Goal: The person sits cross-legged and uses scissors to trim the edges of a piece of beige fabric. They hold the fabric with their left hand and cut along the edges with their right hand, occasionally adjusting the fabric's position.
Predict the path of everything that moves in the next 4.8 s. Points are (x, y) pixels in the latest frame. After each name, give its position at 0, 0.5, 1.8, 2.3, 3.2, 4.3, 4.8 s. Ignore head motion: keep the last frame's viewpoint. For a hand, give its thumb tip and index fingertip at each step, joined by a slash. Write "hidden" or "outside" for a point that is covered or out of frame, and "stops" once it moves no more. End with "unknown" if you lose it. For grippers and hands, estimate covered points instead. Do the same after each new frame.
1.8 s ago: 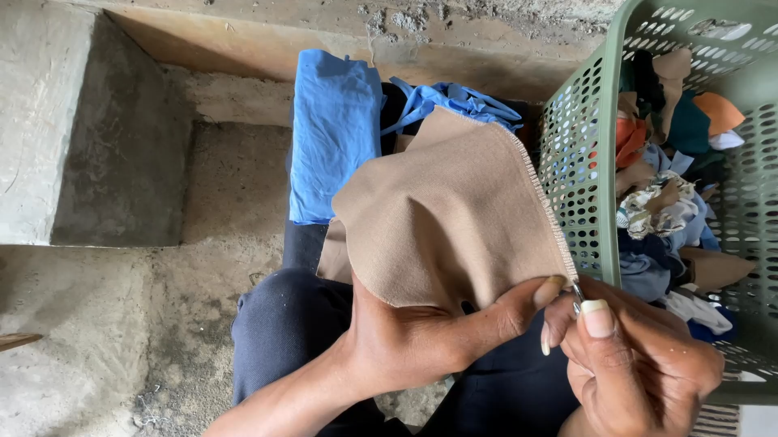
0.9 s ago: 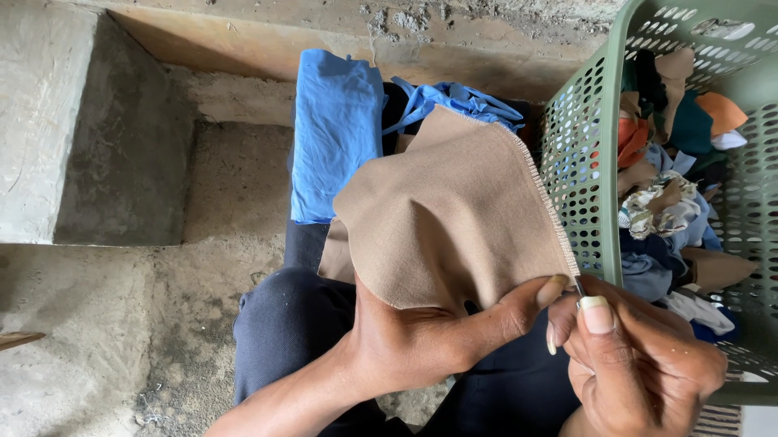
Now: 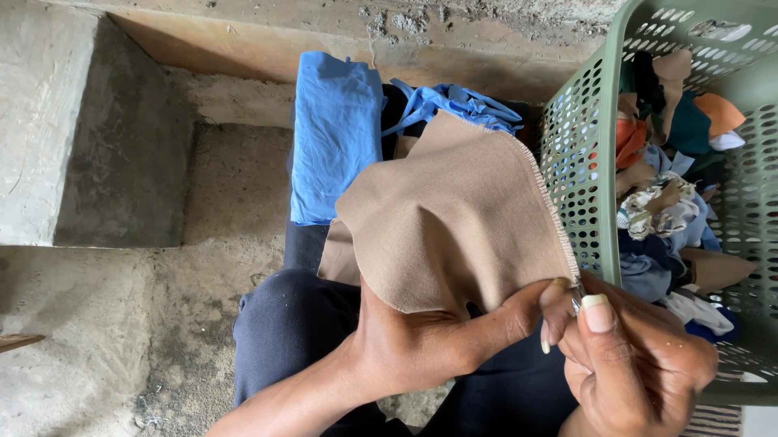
beige fabric piece: (456, 218) (456, 219) (461, 222) (461, 222) (469, 225) stops
left hand: (532, 292)/(473, 202) (535, 293)/(479, 209) (547, 298)/(506, 237) (544, 302)/(490, 219) (551, 304)/(511, 279) (548, 304)/(498, 273) (552, 303)/(507, 278)
right hand: (596, 303)/(563, 339) (596, 304)/(565, 341) (597, 302)/(578, 363) (594, 303)/(573, 336) (604, 303)/(589, 371) (603, 298)/(580, 365) (596, 306)/(586, 322)

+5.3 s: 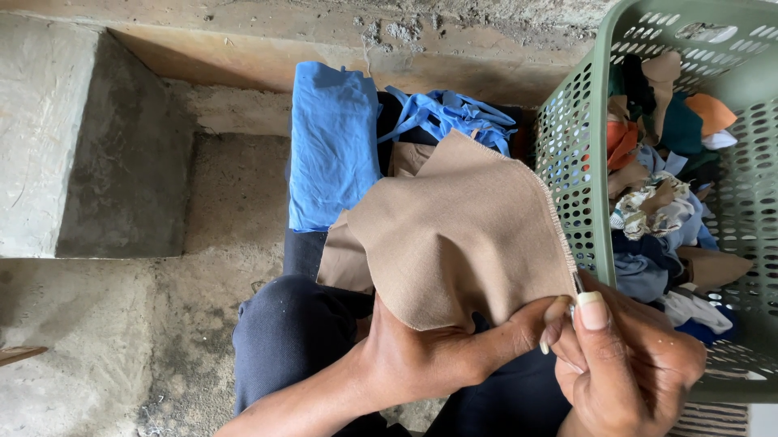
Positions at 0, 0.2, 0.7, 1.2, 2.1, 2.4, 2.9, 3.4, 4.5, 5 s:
beige fabric piece: (463, 233) (464, 233) (467, 234) (467, 235) (473, 233) (467, 209) (467, 197) (457, 223) (445, 192) (443, 195)
small metal scissors: (577, 289) (579, 288) (580, 287) (581, 287) (605, 299) (606, 300) (580, 294) (577, 299) (559, 283) (560, 284)
left hand: (542, 308)/(496, 291) (543, 310)/(501, 292) (545, 314)/(500, 287) (545, 312)/(501, 292) (543, 312)/(500, 307) (542, 296)/(521, 283) (508, 264)/(437, 181) (521, 274)/(501, 178) (520, 266)/(487, 255) (518, 267)/(484, 297)
right hand: (591, 302)/(584, 370) (590, 300)/(574, 365) (593, 300)/(573, 362) (590, 301)/(567, 337) (565, 296)/(567, 281) (556, 292)/(561, 297) (532, 276)/(540, 283) (530, 283)/(538, 290) (573, 278)/(531, 254) (573, 280)/(537, 253)

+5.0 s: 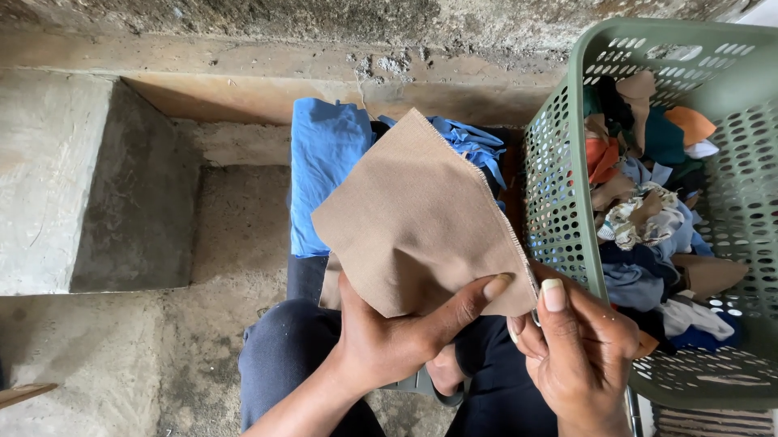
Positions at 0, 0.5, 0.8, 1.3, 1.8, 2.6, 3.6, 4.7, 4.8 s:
beige fabric piece: (419, 222) (421, 225) (422, 225) (421, 225) (426, 228) (441, 237) stops
small metal scissors: (535, 297) (536, 296) (537, 296) (534, 288) (538, 291) (546, 285) stops
left hand: (489, 284)/(461, 312) (489, 287)/(456, 328) (502, 288)/(451, 349) (497, 286)/(458, 330) (502, 291)/(451, 351) (514, 302)/(469, 341) stops
right hand: (545, 293)/(514, 269) (548, 293)/(514, 269) (546, 294)/(518, 273) (545, 290)/(516, 283) (555, 293)/(527, 276) (560, 286)/(524, 280) (560, 287)/(526, 305) (558, 285)/(525, 289) (560, 286)/(528, 294)

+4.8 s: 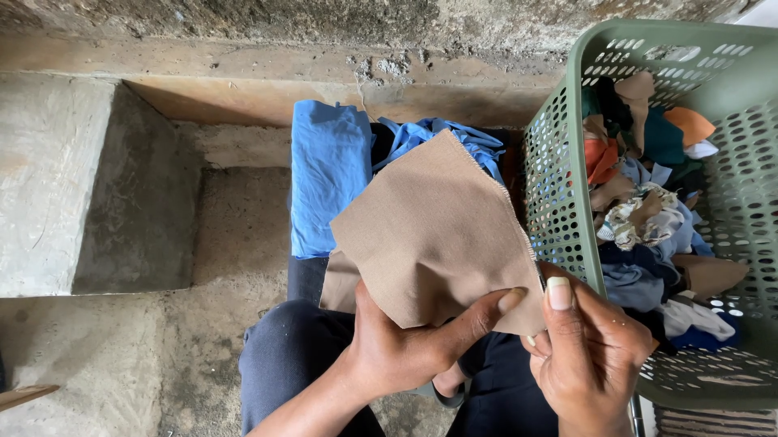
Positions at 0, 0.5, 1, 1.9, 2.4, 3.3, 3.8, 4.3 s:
small metal scissors: (542, 283) (542, 284) (542, 283) (541, 283) (541, 283) (566, 310) (555, 314) (554, 301)
left hand: (509, 303)/(465, 344) (509, 302)/(471, 337) (512, 298)/(458, 348) (512, 300)/(463, 345) (511, 300)/(460, 346) (497, 291)/(464, 305) (478, 277)/(470, 243) (491, 272)/(473, 253)
right hand: (557, 286)/(525, 294) (556, 289)/(522, 278) (554, 286)/(521, 294) (556, 286)/(520, 294) (555, 286)/(530, 280) (526, 301)/(536, 293) (515, 308)/(525, 298) (515, 292)/(520, 287)

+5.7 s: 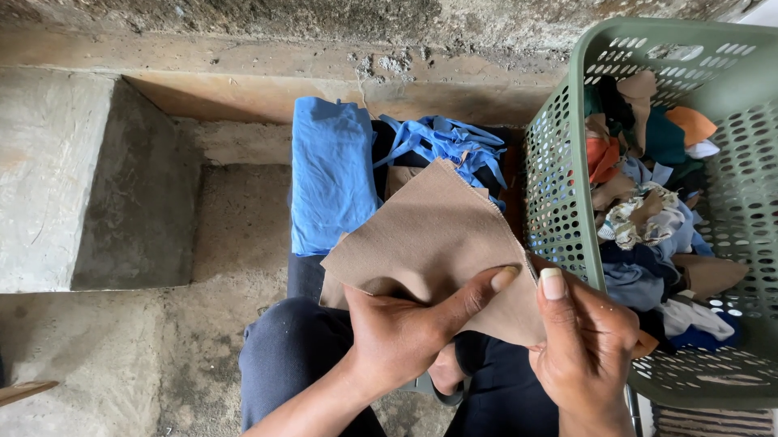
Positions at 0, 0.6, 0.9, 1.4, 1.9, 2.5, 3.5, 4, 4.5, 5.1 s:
beige fabric piece: (440, 251) (441, 252) (442, 252) (441, 251) (441, 251) (438, 250) (442, 251) (451, 257) (458, 287) (452, 276)
small metal scissors: (535, 272) (534, 270) (533, 270) (536, 274) (534, 275) (531, 272) (532, 273) (542, 281) (564, 305) (547, 285)
left hand: (500, 274)/(487, 255) (498, 280)/(494, 299) (500, 279)/(490, 309) (496, 267)/(483, 246) (497, 273)/(486, 285) (492, 264)/(482, 259) (494, 266)/(482, 248) (502, 274)/(476, 317) (460, 254)/(460, 228) (483, 270)/(468, 230)
right hand: (551, 278)/(545, 327) (550, 281)/(532, 288) (550, 281)/(533, 270) (560, 279)/(555, 332) (554, 278)/(563, 340) (549, 278)/(545, 328) (548, 281)/(535, 267) (564, 295)/(548, 267) (522, 299)/(532, 289) (559, 303)/(538, 259)

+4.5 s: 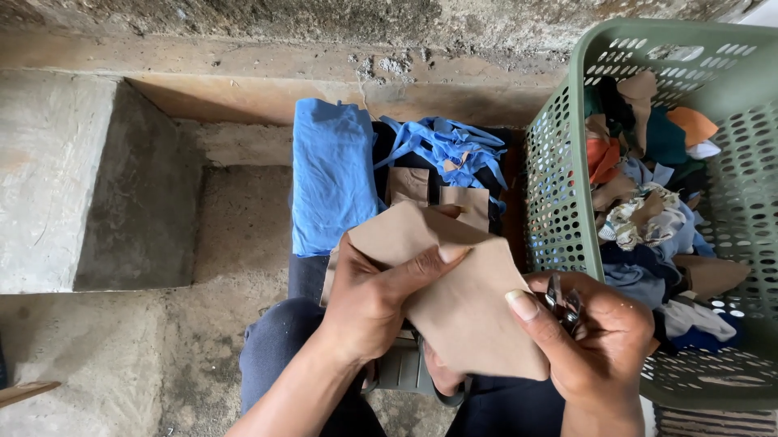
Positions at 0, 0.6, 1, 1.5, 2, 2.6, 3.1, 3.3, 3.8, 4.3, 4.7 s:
beige fabric piece: (457, 286) (450, 275) stops
small metal scissors: (563, 305) (545, 284) (530, 279) (530, 279) (530, 278) (526, 276) stops
left hand: (458, 253)/(458, 227) (481, 269)/(466, 229) (487, 270)/(464, 225) (488, 265)/(464, 221) stops
right hand: (521, 299)/(531, 288) (558, 302)/(536, 258) (553, 290)/(532, 270) (549, 283)/(523, 288) (545, 283)/(526, 286) (543, 277)/(537, 319) (540, 278)/(559, 338) (541, 280)/(529, 315) (539, 278)/(546, 333) (536, 280)/(546, 334) (546, 281)/(520, 271)

